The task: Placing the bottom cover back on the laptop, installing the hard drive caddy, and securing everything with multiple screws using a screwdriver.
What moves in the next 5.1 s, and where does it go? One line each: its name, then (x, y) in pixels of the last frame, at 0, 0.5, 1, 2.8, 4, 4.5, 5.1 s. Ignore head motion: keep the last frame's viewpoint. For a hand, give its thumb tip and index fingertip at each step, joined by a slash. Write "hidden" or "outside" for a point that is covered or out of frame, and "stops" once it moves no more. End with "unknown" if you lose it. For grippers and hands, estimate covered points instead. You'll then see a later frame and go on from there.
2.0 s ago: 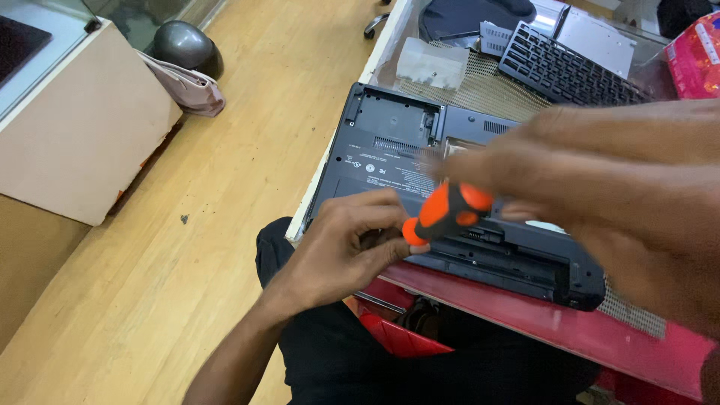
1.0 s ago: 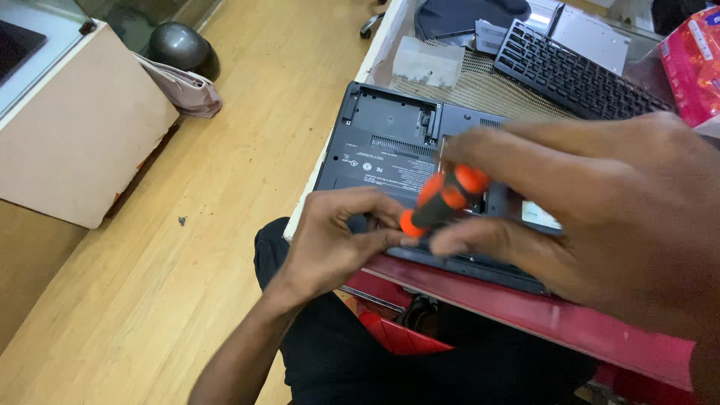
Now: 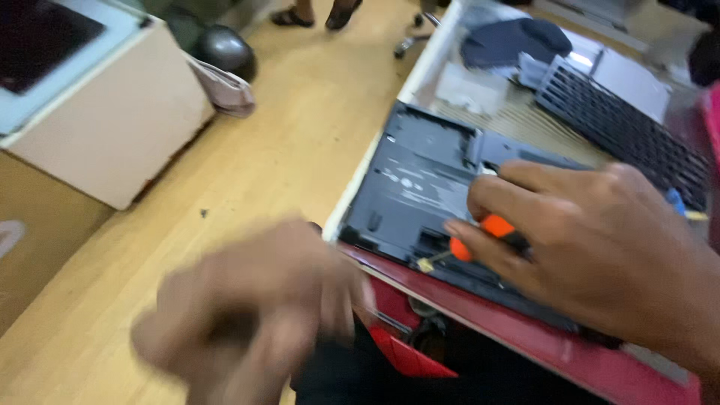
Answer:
orange and black screwdriver: (478, 240) (475, 240) (477, 249) outside (667, 301) (669, 303) (661, 304)
right hand: (466, 240)/(495, 220) (465, 251)/(476, 220) (480, 267)/(474, 234) outside/(712, 255) (661, 247)/(645, 245) (659, 250)/(646, 246) (653, 252)/(640, 245)

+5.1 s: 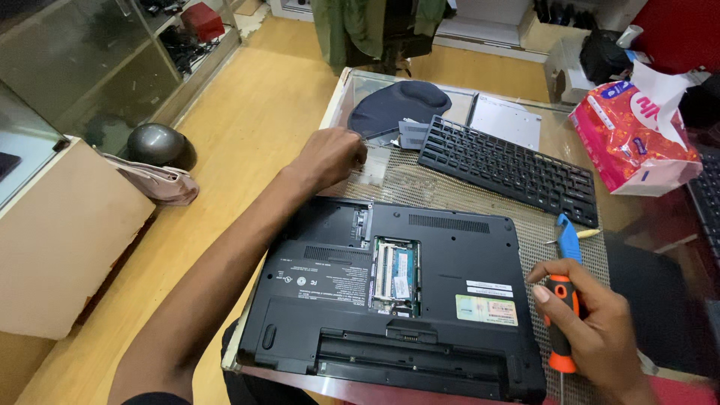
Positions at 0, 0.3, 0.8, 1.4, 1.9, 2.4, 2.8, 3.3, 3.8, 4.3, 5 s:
orange and black screwdriver: (561, 344) (570, 346) (646, 313) (618, 280) (617, 276) (597, 281) (693, 279) outside (580, 374) (553, 371) (523, 367)
small screw: hidden hidden hidden (484, 247) (481, 241) (465, 248) (538, 227) (514, 394) (480, 370) (480, 378) hidden
left hand: (350, 160)/(362, 164) (346, 156)/(359, 166) (390, 161)/(387, 164) (483, 244)/(483, 237) (480, 243)/(480, 234) (463, 248)/(466, 236) (498, 368)/(515, 345) (479, 399)/(509, 338) (455, 355)/(495, 344) (456, 349)/(498, 344) (452, 338)/(494, 349)
right hand: (541, 292)/(531, 285) (554, 288)/(545, 282) outside/(715, 274) (704, 299)/(705, 281) (703, 297)/(706, 281) (664, 302)/(685, 284) outside outside (613, 373)/(635, 379) outside/(558, 364) (521, 365)/(532, 331)

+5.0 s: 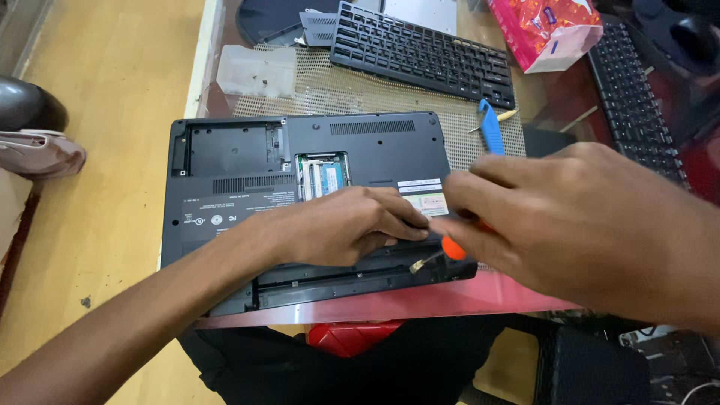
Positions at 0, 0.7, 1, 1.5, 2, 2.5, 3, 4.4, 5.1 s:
orange and black screwdriver: (456, 244) (455, 247) (467, 246) (469, 228) (464, 230) (462, 236) (460, 237) (461, 236) (456, 245)
left hand: (390, 237)/(430, 237) (396, 247)/(436, 244) (394, 263)/(437, 242) (446, 266)/(430, 260) (449, 265)/(417, 264) (445, 268)/(426, 263) (348, 211)/(383, 195) (341, 89)/(339, 90) (341, 79)/(343, 80)
right hand: (454, 243)/(461, 209) (444, 219)/(481, 207) (440, 210)/(499, 208) (508, 232)/(524, 188) (510, 233)/(491, 192) (488, 264)/(491, 218) (457, 252)/(448, 224) (454, 241)/(435, 232) (441, 275)/(440, 260)

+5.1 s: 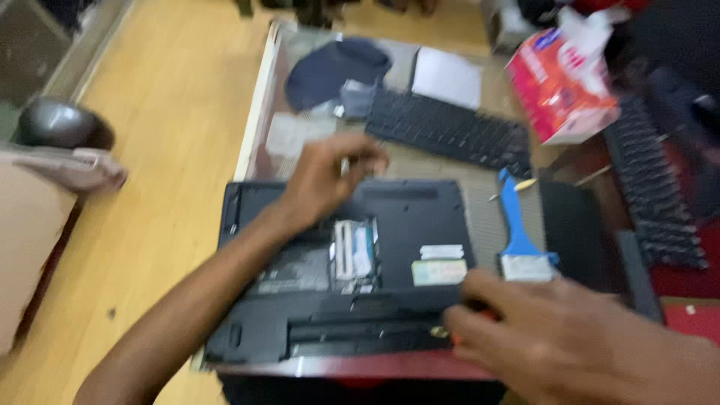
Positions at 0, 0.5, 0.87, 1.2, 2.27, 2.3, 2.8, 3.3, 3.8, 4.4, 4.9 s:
orange and black screwdriver: (475, 323) (592, 235) (576, 226) (551, 219) (562, 218) (564, 219) (569, 200) (615, 211) (577, 266) (541, 314) (550, 312)
small screw: hidden hidden (418, 198) (404, 194) (369, 198) (371, 197) (396, 179) (447, 224) (509, 278) hidden hidden
left hand: (380, 164)/(382, 165) (407, 187)/(408, 186) (411, 197)/(413, 193) (399, 197)/(401, 192) (364, 194)/(372, 194) (369, 195)/(373, 195) (398, 177)/(390, 177) (436, 325)/(455, 253) (442, 341)/(469, 291) (463, 297)/(481, 276) (523, 326)/(527, 324)
right hand: (460, 350)/(459, 335) (621, 254)/(622, 237) (619, 214)/(651, 214) (581, 205)/(604, 210) (572, 239)/(574, 230) (571, 237)/(577, 229) (582, 210)/(583, 205) (666, 198)/(692, 171) (595, 269)/(620, 231) outside/(539, 313) (621, 344)/(638, 296)

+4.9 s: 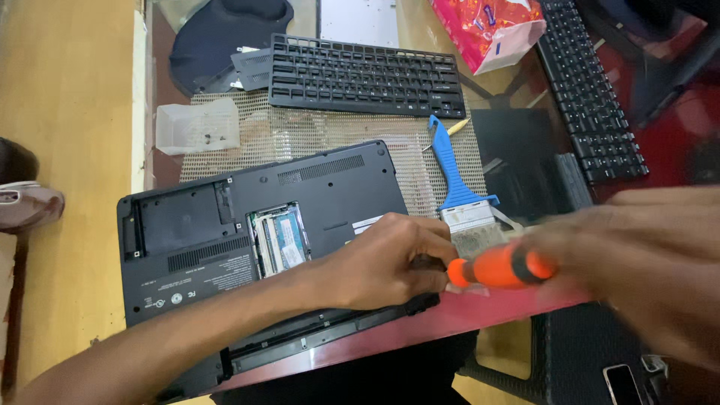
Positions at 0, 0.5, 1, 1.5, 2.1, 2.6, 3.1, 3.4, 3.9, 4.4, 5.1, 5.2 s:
orange and black screwdriver: (475, 271) (465, 274) (470, 261) (480, 274) (481, 277) (484, 277) (482, 274) (510, 243) (446, 175) (439, 204) (439, 214) (435, 210)
small screw: hidden hidden hidden hidden hidden hidden hidden hidden (268, 157) (282, 173) (290, 186) (289, 183)
left hand: (456, 288)/(460, 284) (451, 284)/(457, 281) (256, 221)/(273, 192) (159, 147)/(165, 142) (215, 130)/(228, 131) (186, 124)/(196, 131) (191, 160)/(188, 165) (236, 171)/(232, 166) (265, 166)/(262, 151) (275, 176)/(272, 167) (286, 187)/(288, 179) (287, 186)/(287, 178)
right hand: (541, 297)/(553, 242) (510, 314)/(488, 258) (476, 277)/(473, 259) (496, 303)/(483, 294) (493, 291)/(488, 295) (484, 291)/(491, 295) (498, 296)/(487, 287) (553, 273)/(529, 219) (468, 190)/(499, 178) (453, 226)/(480, 209) (456, 226)/(472, 231) (457, 227)/(475, 217)

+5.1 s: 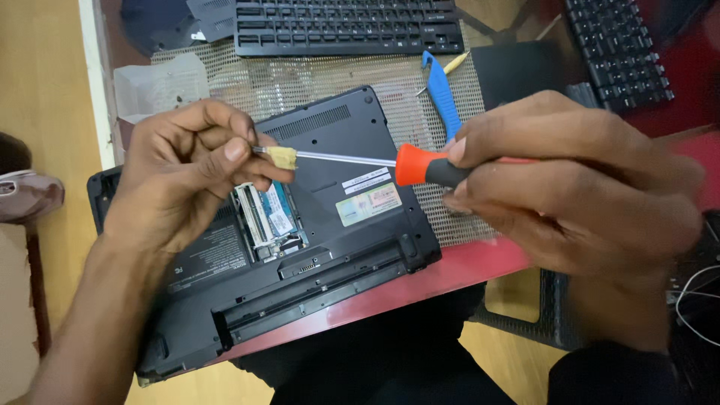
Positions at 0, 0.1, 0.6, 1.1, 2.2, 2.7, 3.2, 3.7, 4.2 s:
orange and black screwdriver: (425, 166) (422, 162) (421, 149) (448, 155) hidden (491, 232) (479, 226) (311, 251) (254, 281)
small screw: (254, 150) (253, 146) (249, 146) (271, 149) hidden (454, 322) (416, 308) (214, 301) (180, 325)
left hand: (249, 150)/(250, 141) (251, 149)/(250, 140) (251, 151)/(247, 140) (278, 160)/(271, 138) (319, 314)/(326, 287) (332, 309)/(338, 282) (331, 299)/(339, 277) (223, 350)/(185, 339) (229, 344)/(191, 324)
right hand: (447, 180)/(466, 184) (449, 180)/(470, 167) (438, 169)/(467, 140) (473, 170)/(511, 158) unknown

